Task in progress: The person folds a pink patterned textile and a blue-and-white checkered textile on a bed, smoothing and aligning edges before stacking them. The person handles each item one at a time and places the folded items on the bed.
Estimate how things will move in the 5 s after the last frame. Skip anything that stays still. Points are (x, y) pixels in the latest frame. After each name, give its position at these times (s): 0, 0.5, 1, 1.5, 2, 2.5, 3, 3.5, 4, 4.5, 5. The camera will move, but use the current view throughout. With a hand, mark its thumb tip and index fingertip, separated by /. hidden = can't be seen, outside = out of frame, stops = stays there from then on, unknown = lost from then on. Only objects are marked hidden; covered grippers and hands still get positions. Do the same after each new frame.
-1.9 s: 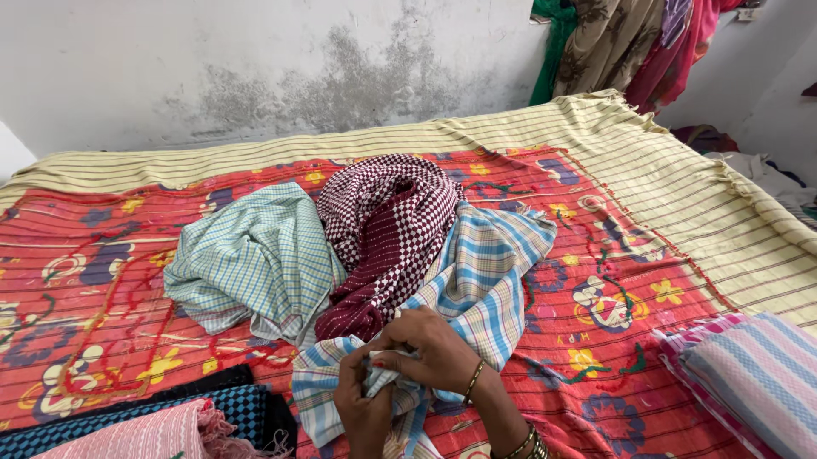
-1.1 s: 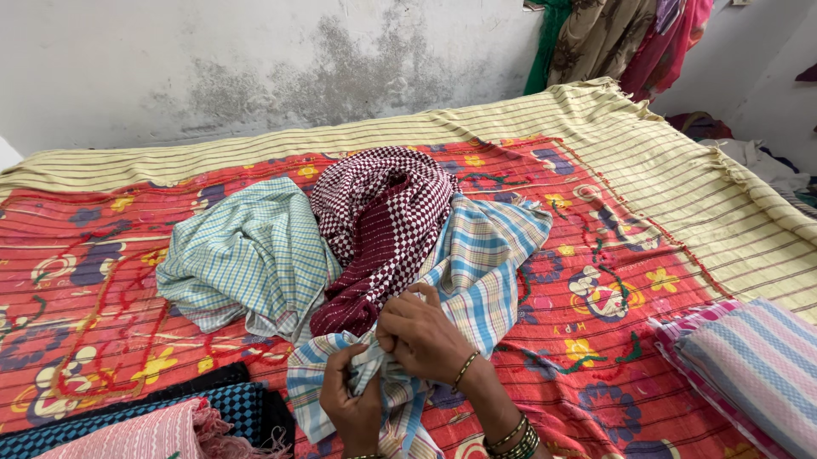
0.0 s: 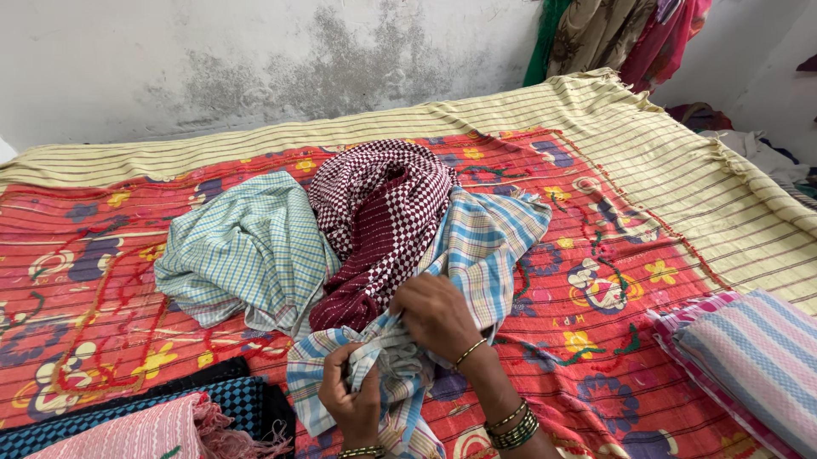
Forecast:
blue-and-white checkered cloth: (466, 280) (458, 279) (449, 282) (443, 267) (433, 297) (425, 299) (404, 299) (385, 300) (393, 301) (408, 305) (416, 305)
left hand: (372, 359)/(359, 347) (360, 352)/(347, 344) (358, 353)/(345, 343) (366, 357)/(352, 345) (396, 364)/(385, 353) (285, 366)/(276, 360) (310, 357)/(297, 324) (424, 370)/(395, 330) (389, 360)/(389, 366) (334, 359)/(344, 362) (302, 355)/(318, 367)
right hand: (404, 304)/(396, 310) (387, 337)/(390, 331) (406, 339)/(396, 284) (404, 327)/(383, 262) (498, 254)/(497, 239) (591, 242)/(613, 243) (448, 265)/(444, 236) (391, 314)/(391, 283) (414, 288)/(409, 283) (545, 259)/(532, 243) (548, 233)/(551, 231)

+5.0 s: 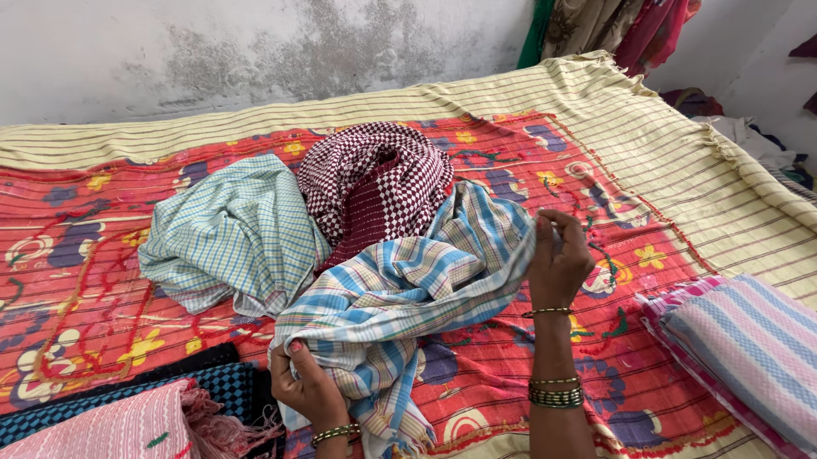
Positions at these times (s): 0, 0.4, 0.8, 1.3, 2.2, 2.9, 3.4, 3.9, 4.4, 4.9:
blue-and-white checkered cloth: (408, 291) (406, 294) (418, 268) (422, 273) (433, 268) (395, 289) (405, 280) (430, 288) (696, 394) (583, 371)
left hand: (293, 341)/(310, 353) (309, 337)/(311, 336) (415, 357)/(381, 316) (382, 342)/(369, 329) (354, 336)/(356, 343) (355, 336)/(354, 338) (375, 342)/(358, 335) (356, 367)/(349, 341) outside outside
right hand: (544, 217)/(547, 215) (448, 246)/(451, 239) (380, 288)/(377, 279) (359, 330)/(361, 309) (383, 318)/(371, 295) (403, 306)/(384, 292) (397, 333)/(382, 304) (503, 246)/(536, 216) outside (504, 289)/(524, 254)

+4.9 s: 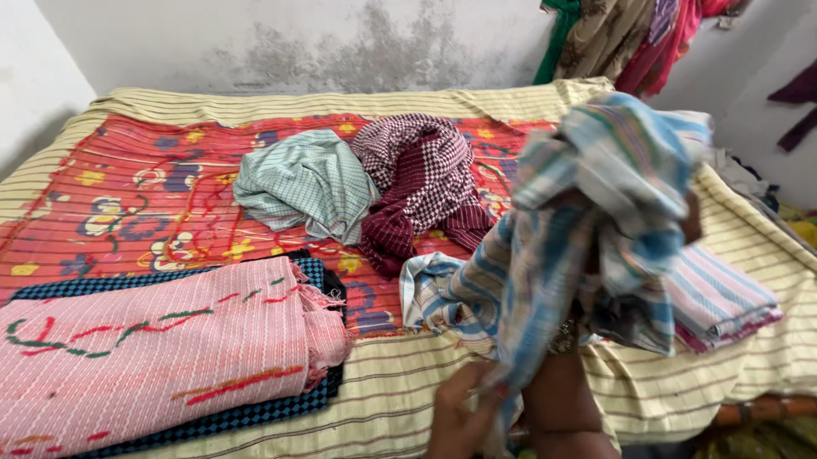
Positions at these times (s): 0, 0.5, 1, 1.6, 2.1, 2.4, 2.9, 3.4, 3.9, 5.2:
blue-and-white checkered cloth: (562, 236) (395, 270) (394, 260) (395, 258) (390, 264) (397, 263) (391, 266) (395, 261) (388, 259) (395, 256)
left hand: (508, 388)/(502, 365) (350, 319)/(358, 328) (338, 330)/(351, 320) (346, 333)/(363, 321) (355, 332)/(316, 304) (383, 345)/(393, 319) (304, 336)/(306, 329) (281, 334)/(283, 326) (265, 331)/(266, 328) (373, 369)/(379, 345)
right hand: (516, 211)/(532, 186) (394, 217)/(386, 215) (407, 302)/(405, 298) (414, 351)/(418, 352) (407, 350)/(420, 340) (385, 369)/(395, 354) (393, 333)/(394, 318) (389, 317)/(381, 308) (402, 375)/(402, 363) (388, 372)/(392, 352)

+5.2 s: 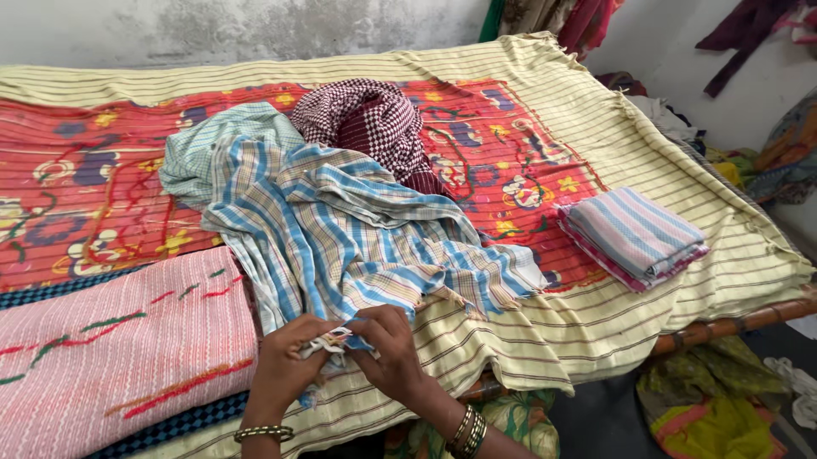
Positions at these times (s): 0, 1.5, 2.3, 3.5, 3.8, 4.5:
blue-and-white checkered cloth: (351, 229) (357, 253) (356, 245) (354, 235) (358, 237) (359, 240)
left hand: (337, 347)/(340, 323) (285, 325)/(283, 320) (283, 302)/(253, 281) (347, 315)/(340, 303) (342, 316)/(340, 308) (341, 325)/(340, 318)
right hand: (351, 349)/(354, 328) (392, 360)/(411, 341) (399, 326)/(405, 322) (423, 327)/(421, 314) (433, 314)/(438, 306) (415, 325)/(430, 301)

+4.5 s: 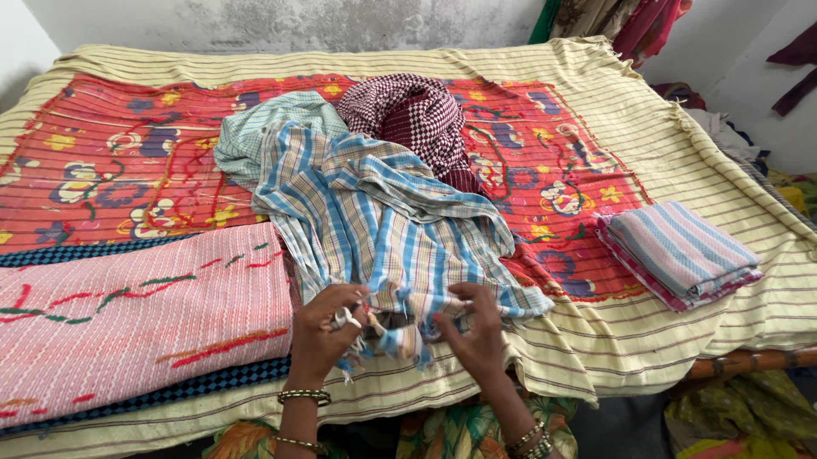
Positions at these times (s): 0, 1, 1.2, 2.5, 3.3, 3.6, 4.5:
blue-and-white checkered cloth: (383, 227) (382, 231) (379, 230) (383, 239) (385, 230) (379, 246) (383, 254)
left hand: (362, 309)/(362, 302) (318, 290)/(320, 280) (302, 287)/(306, 277) (300, 293)/(303, 284) (291, 299)/(287, 293) (231, 297)/(231, 296) (234, 300)/(232, 297)
right hand: (434, 314)/(451, 291) (452, 304)/(457, 286) (456, 308)/(465, 308) (426, 368)/(421, 363) (549, 282)/(553, 273) (467, 388)/(472, 377) (470, 335)/(480, 340)

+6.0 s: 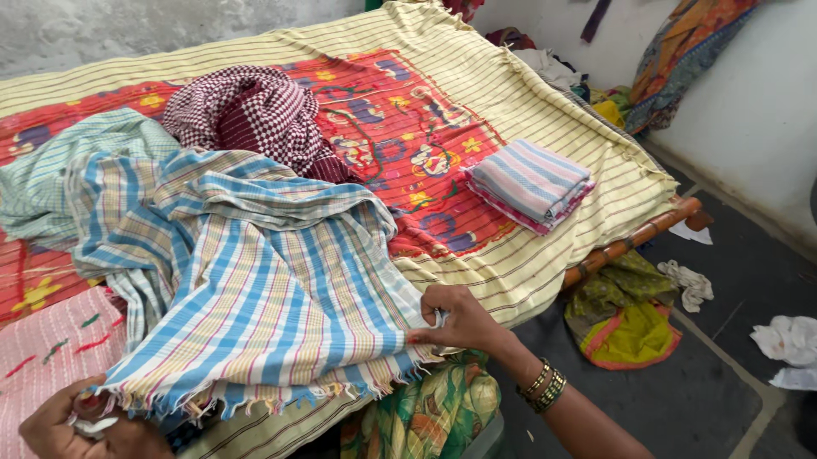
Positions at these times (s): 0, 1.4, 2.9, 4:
blue-and-white checkered cloth: (262, 274) (230, 249) (334, 340) (296, 316)
left hand: (101, 392)/(99, 387) outside outside outside
right hand: (411, 340)/(439, 320) (538, 162)/(538, 146) (552, 229)/(549, 232) (475, 238)/(492, 230)

